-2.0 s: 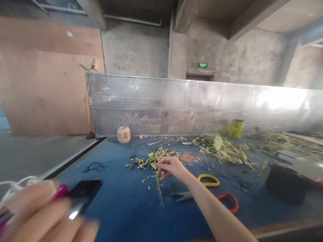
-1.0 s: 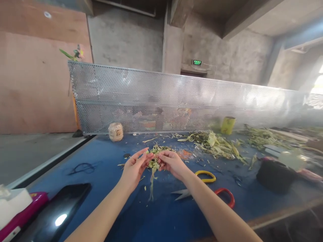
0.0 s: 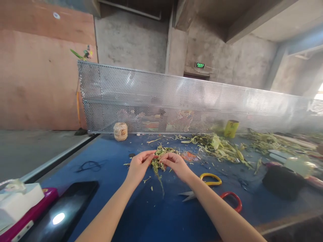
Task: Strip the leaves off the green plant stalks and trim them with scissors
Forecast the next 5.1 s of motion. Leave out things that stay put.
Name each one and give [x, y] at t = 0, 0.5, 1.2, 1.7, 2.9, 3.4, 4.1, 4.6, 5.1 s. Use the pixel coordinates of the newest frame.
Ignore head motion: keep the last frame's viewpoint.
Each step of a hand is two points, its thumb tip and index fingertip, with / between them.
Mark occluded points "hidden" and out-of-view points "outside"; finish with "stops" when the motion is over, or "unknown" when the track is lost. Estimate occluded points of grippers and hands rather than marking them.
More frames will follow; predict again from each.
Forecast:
thin green plant stalk: [157, 170] [161, 169] [165, 170] [165, 172] [165, 172] [164, 176] [164, 173] [163, 172] [164, 167]
left hand: [155, 155]/[157, 152] [159, 163]/[162, 148] [160, 160]/[155, 146] [160, 160]/[155, 152] [160, 162]/[162, 154] [159, 161]/[162, 155] [158, 158]/[153, 144] [161, 160]/[157, 150] [160, 162]/[157, 152]
right hand: [162, 160]/[162, 162] [163, 157]/[164, 160] [161, 164]/[159, 154] [158, 166]/[160, 167] [162, 162]/[160, 163] [160, 168]/[157, 170] [161, 162]/[160, 164] [163, 162]/[162, 160] [164, 162]/[161, 160]

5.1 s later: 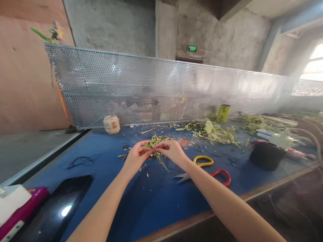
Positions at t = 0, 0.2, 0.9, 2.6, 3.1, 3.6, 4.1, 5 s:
left hand: [153, 150]/[150, 142] [154, 151]/[152, 143] [155, 153]/[154, 145] [148, 152]/[140, 143] [142, 149]/[142, 143] unknown

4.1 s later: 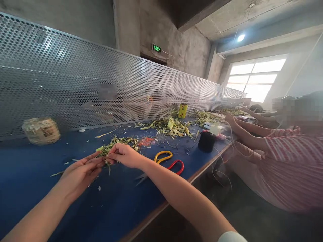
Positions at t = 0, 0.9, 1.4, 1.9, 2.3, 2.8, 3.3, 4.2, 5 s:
thin green plant stalk: [108, 162] [112, 160] [114, 161] [110, 169] [109, 165] [109, 166] [110, 168] [111, 168] [110, 171]
left hand: [102, 161]/[101, 152] [110, 157]/[107, 153] [108, 159]/[106, 151] [110, 160]/[108, 157] [106, 159]/[103, 157] [105, 162]/[104, 157] [105, 157]/[99, 154] [103, 156]/[98, 149] [110, 160]/[97, 145]
right hand: [106, 155]/[110, 156] [109, 155]/[111, 155] [111, 154]/[113, 155] [111, 154]/[112, 156] [113, 154]/[115, 156] [107, 160]/[109, 161] [110, 163]/[110, 158] [110, 158]/[109, 159] [109, 156]/[108, 154]

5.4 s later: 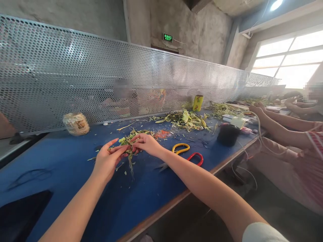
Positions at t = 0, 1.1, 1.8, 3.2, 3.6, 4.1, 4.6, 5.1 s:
thin green plant stalk: [130, 155] [132, 156] [132, 156] [133, 154] [133, 154] [135, 151] stops
left hand: [126, 147]/[120, 139] [131, 149]/[124, 143] [130, 148]/[115, 133] [129, 147]/[119, 132] [133, 147]/[124, 137] [133, 146]/[128, 138] [133, 146]/[128, 140] [134, 148]/[120, 136]
right hand: [132, 145]/[132, 142] [133, 150]/[132, 148] [131, 151]/[131, 151] [130, 149]/[132, 149] [131, 149]/[131, 148] [135, 145]/[133, 146] [134, 146]/[131, 148] [133, 146]/[129, 147]

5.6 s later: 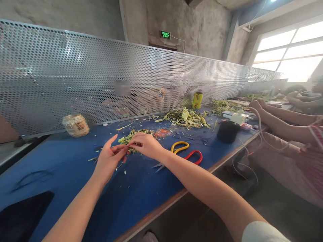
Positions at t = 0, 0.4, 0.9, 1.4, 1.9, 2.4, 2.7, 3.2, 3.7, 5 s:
thin green plant stalk: [131, 149] [132, 148] [132, 150] [133, 152] [131, 154] [132, 153] [137, 153] stops
left hand: [131, 147]/[118, 134] [130, 147]/[119, 135] [130, 149]/[117, 133] [128, 149]/[118, 136] [125, 148]/[116, 138] [120, 145]/[117, 135] [129, 148]/[125, 138] [130, 147]/[125, 139] [128, 149]/[129, 140] [130, 150]/[132, 135]
right hand: [131, 145]/[128, 147] [132, 144]/[130, 146] [132, 145]/[128, 147] [131, 147]/[128, 149] [130, 153]/[130, 153] [129, 147]/[130, 147] [130, 145]/[134, 146] [132, 148]/[132, 149] [136, 150]/[131, 152] [132, 146]/[131, 149]

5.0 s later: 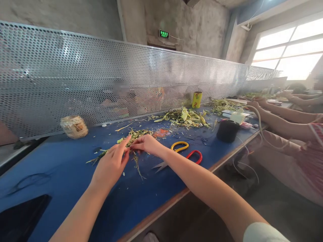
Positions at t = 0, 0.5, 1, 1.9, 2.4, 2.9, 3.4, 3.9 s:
thin green plant stalk: [135, 155] [136, 153] [135, 152] [136, 151] [134, 149] stops
left hand: [128, 152]/[130, 136] [127, 147]/[117, 134] [126, 145]/[115, 136] [130, 147]/[124, 136] [132, 149]/[125, 138] [132, 149]/[125, 137] stops

